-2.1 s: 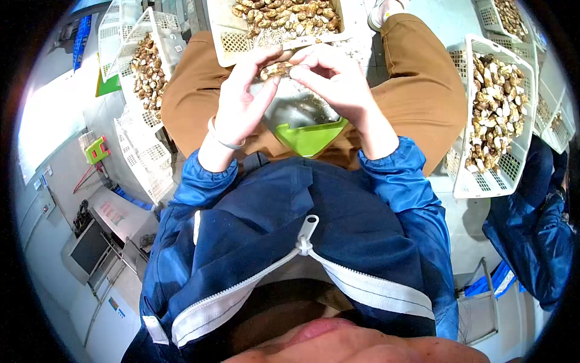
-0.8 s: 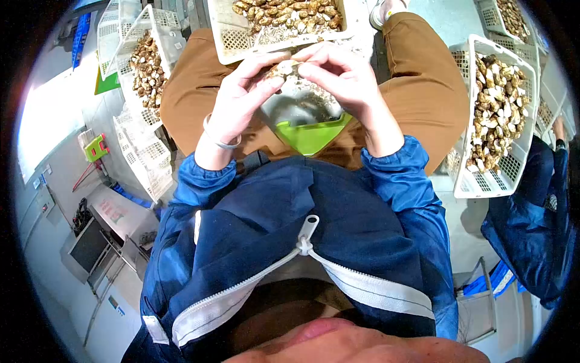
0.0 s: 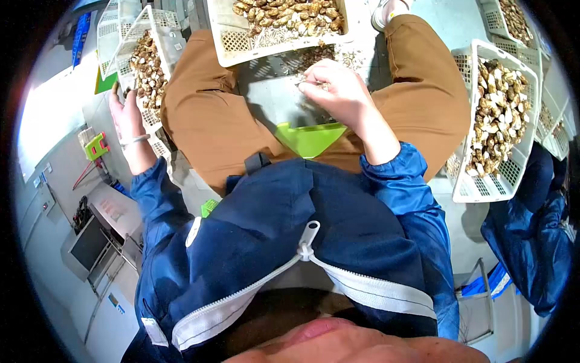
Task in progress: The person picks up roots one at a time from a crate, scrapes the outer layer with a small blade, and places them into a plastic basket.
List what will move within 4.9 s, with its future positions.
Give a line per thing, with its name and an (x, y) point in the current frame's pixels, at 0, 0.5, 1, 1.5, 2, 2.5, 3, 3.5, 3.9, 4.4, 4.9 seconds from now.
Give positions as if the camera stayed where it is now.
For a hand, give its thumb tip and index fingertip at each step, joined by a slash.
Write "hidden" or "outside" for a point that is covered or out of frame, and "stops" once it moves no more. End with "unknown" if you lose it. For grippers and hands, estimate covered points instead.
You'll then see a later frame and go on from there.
small metal blade: (302, 82) (304, 76) (309, 58) (300, 75) (293, 76) (297, 69) (296, 70) (297, 76) (298, 74) (290, 84) (290, 84)
long brown root: hidden hidden (280, 44) (277, 86) (277, 87) (275, 82) (280, 85) (275, 92) (278, 95) (276, 91) (238, 101)
left hand: (132, 85)/(124, 76) (287, 23)/(275, 16) (283, 53)/(282, 43) (279, 99)/(286, 75) (280, 96)/(289, 68) (274, 91)/(284, 71) (277, 86)/(290, 69) (264, 79)/(285, 79) (283, 90)/(288, 85) (274, 86)/(284, 87) (228, 79)/(245, 103)
right hand: (306, 84)/(311, 84) (309, 73)/(315, 73) (313, 65)/(317, 64) (305, 86)/(305, 82) (302, 79)/(303, 78) (304, 77)/(302, 75) (302, 80)/(304, 78) (301, 81)/(303, 81) (306, 79)/(304, 79) (297, 93)/(299, 87) (291, 93)/(298, 95)

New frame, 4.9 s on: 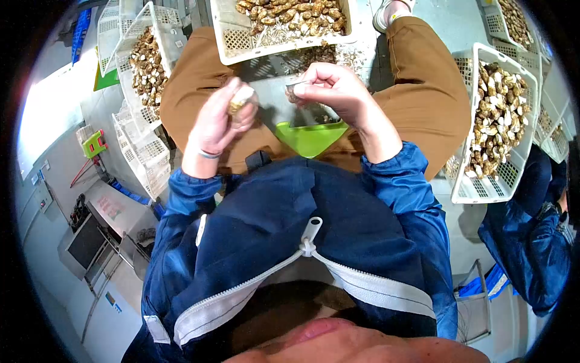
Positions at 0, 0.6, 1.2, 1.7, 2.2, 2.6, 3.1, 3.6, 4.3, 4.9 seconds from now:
small metal blade: (295, 83) (303, 80) (303, 62) (304, 78) (300, 77) (303, 74) (306, 70) (301, 80) (297, 78) (302, 77)
plump tan root: hidden hidden (287, 57) (284, 83) (282, 83) (283, 82) (286, 75) (288, 78) stops
left hand: (232, 77)/(248, 101) (265, 22)/(264, 16) (286, 63)/(296, 47) (287, 97)/(295, 69) (286, 95)/(297, 70) (283, 95)/(293, 68) (283, 85)/(289, 60) (287, 89)/(292, 59) (289, 90)/(279, 50) (281, 92)/(286, 69)
right hand: (296, 92)/(302, 95) (309, 76)/(315, 79) (309, 72)/(315, 67) (311, 89)/(308, 82) (307, 85)/(309, 82) (307, 80)/(306, 77) (311, 78)/(312, 77) (304, 86)/(306, 78) (304, 85)/(305, 81) (307, 82)/(308, 83)

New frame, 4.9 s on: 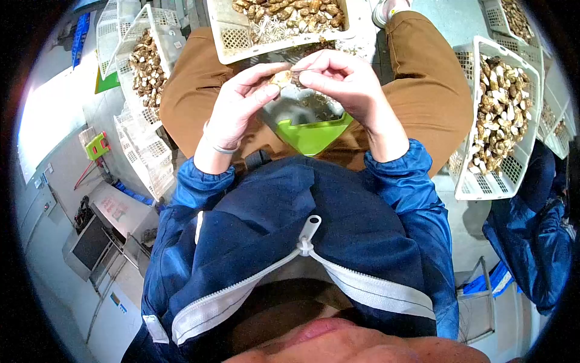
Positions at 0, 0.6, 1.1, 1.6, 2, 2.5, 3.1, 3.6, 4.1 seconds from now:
tapered tan root: hidden hidden hidden hidden hidden hidden (272, 75) (281, 83) (267, 84)
left hand: (277, 89)/(282, 66) (279, 97)/(280, 65) (274, 91)/(277, 67) (261, 85)/(281, 74) (133, 76)/(146, 61) (281, 12)/(273, 8) (277, 83)/(284, 57) (282, 94)/(292, 65) (277, 92)/(284, 72)

